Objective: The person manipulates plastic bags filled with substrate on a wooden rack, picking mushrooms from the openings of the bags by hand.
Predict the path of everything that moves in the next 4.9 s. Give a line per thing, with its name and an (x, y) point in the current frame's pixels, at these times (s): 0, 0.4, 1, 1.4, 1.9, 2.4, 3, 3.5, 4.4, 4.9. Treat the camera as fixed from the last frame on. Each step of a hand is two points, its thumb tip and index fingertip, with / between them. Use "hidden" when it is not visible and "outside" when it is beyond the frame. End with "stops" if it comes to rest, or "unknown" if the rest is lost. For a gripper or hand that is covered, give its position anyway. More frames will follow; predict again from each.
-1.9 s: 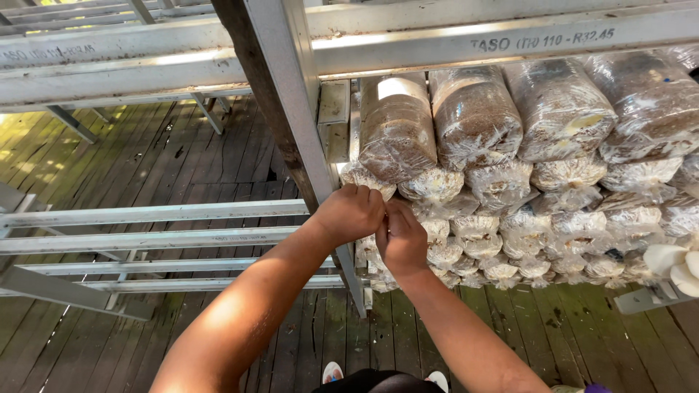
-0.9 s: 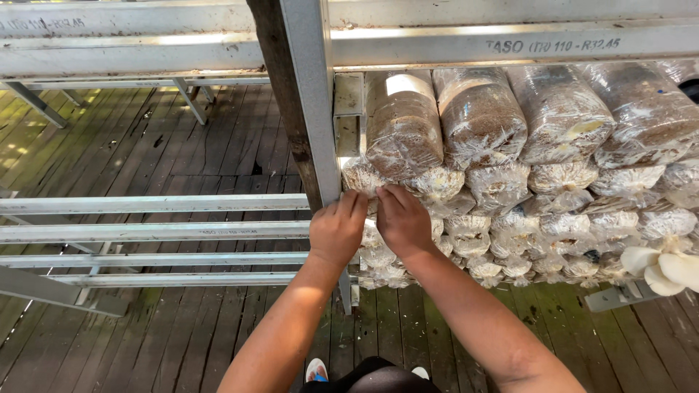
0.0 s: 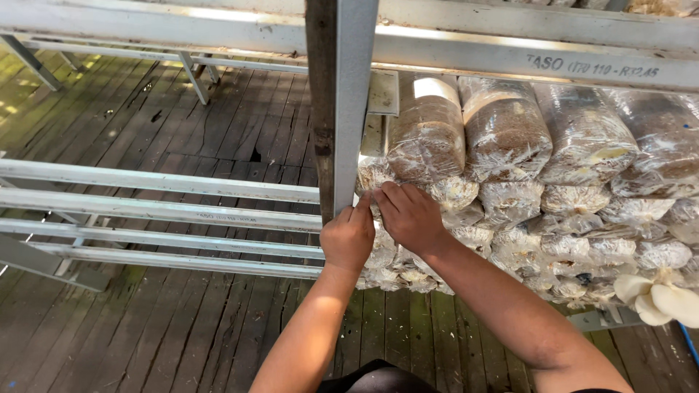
left hand: (363, 206)/(367, 196) (365, 208)/(363, 201) (364, 202)/(364, 194) (371, 206)/(364, 197) (371, 201)/(362, 200) (365, 205)/(367, 201) (367, 204)/(365, 200) (368, 207)/(365, 206) stops
right hand: (377, 196)/(379, 195) (380, 197)/(378, 193) (381, 202)/(378, 197) (381, 202)/(376, 198) (391, 213)/(387, 211) (373, 212)/(368, 204) (368, 211)/(361, 210) (370, 216)/(370, 204) (368, 218)/(366, 214) (375, 218)/(375, 213)

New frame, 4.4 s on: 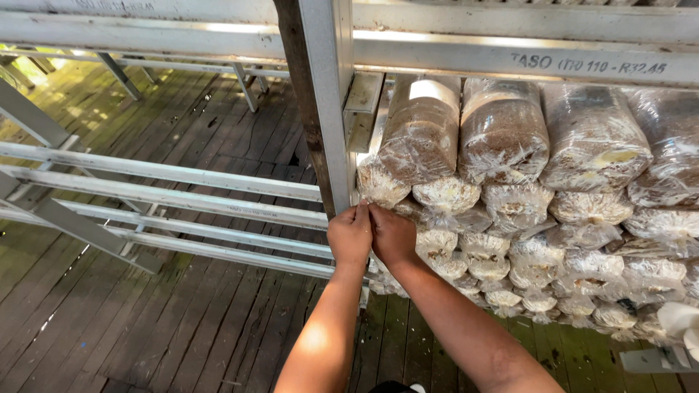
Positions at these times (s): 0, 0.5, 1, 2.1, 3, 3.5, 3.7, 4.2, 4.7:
left hand: (359, 206)/(368, 212) (361, 204)/(371, 208) (366, 207)/(369, 209) (374, 216)/(378, 224) (374, 214)/(378, 217) (376, 214)/(383, 222) (370, 217)/(377, 226) (376, 218)/(381, 233) (368, 202)/(371, 195)
right hand: (368, 217)/(367, 213) (374, 217)/(375, 213) (379, 217)/(378, 221) (379, 216)/(378, 217) (382, 213)/(380, 220) (386, 216)/(382, 228) (389, 216)/(383, 229) (390, 217)/(389, 223) (390, 203)/(390, 203)

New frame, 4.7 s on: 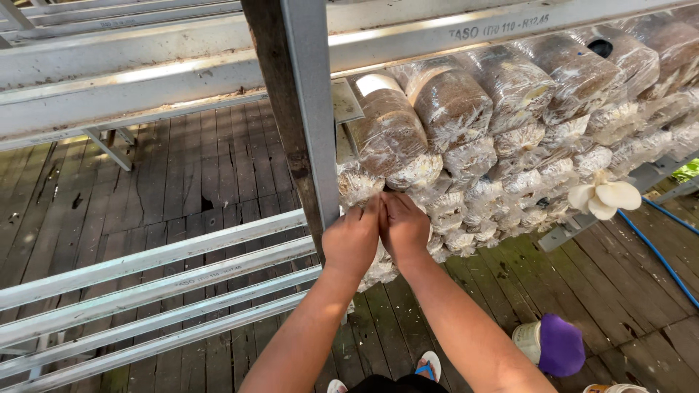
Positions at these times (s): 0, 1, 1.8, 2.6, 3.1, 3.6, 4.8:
left hand: (371, 207)/(373, 199) (359, 202)/(356, 200) (352, 205)/(347, 211) (344, 226)/(363, 235) (366, 219)/(377, 224) (387, 225)/(395, 234) (426, 198)/(420, 199)
right hand: (382, 201)/(381, 200) (378, 191)/(380, 192) (351, 213)/(353, 231) (369, 222)/(369, 229) (386, 210)/(384, 218) (405, 215)/(403, 212) (440, 194)/(438, 189)

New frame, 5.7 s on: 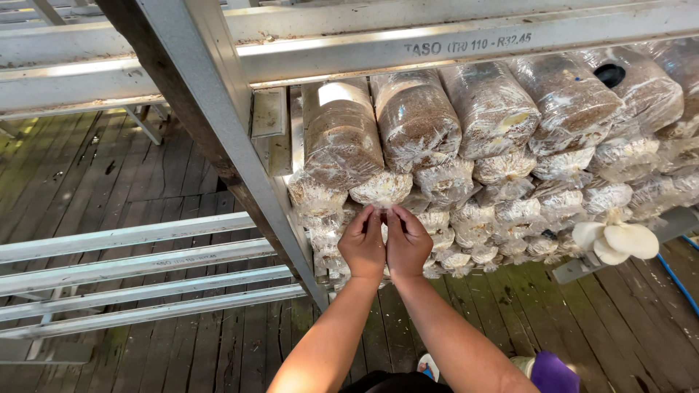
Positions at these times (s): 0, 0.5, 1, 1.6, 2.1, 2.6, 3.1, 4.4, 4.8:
left hand: (375, 215)/(372, 209) (377, 211)/(375, 210) (373, 214)/(370, 222) (378, 217)/(381, 225) (378, 218)/(384, 229) (380, 220)/(386, 228) (378, 216)/(384, 221) (373, 214)/(372, 205) (376, 215)/(367, 207)

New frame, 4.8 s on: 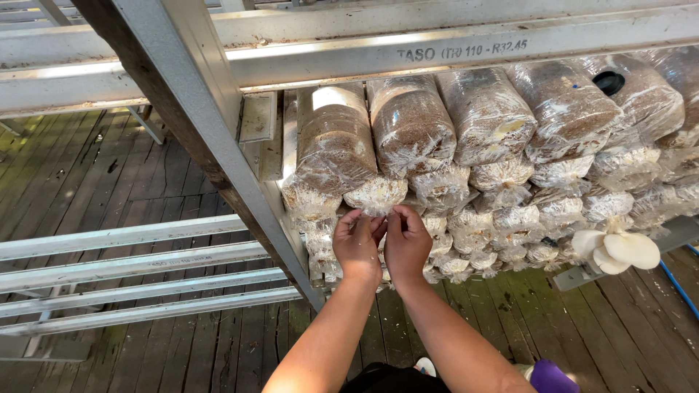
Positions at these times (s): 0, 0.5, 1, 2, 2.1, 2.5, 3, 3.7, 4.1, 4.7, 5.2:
left hand: (369, 220)/(360, 212) (362, 220)/(367, 211) (363, 217)/(366, 208) (363, 213)/(363, 212) (362, 214)/(363, 215) (364, 211)/(366, 206) (373, 211)/(370, 207) (377, 206)/(372, 213) (361, 207)/(373, 220) (378, 216)/(379, 218) (380, 219)/(379, 224)

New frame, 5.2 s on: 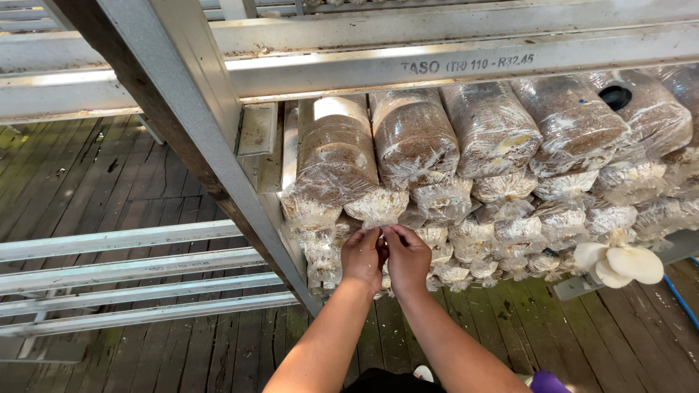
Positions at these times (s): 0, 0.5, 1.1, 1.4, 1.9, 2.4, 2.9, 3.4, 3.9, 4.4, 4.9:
left hand: (380, 229)/(379, 234) (383, 228)/(383, 235) (377, 230)/(378, 233) (360, 231)/(366, 227) (356, 230)/(363, 226) (368, 231)/(366, 225) (363, 228)/(362, 222) (359, 231)/(368, 233) (369, 233)/(376, 239) (375, 234)/(380, 243) (385, 227)/(387, 231)
right hand: (387, 230)/(388, 226) (389, 232)/(381, 232) (389, 229)/(387, 227) (385, 237)/(382, 234) (371, 233)/(377, 245) (369, 235)/(368, 234) (373, 237)/(371, 230) (381, 237)/(385, 233) (384, 229)/(383, 230) (387, 229)/(382, 228) (392, 229)/(390, 226)

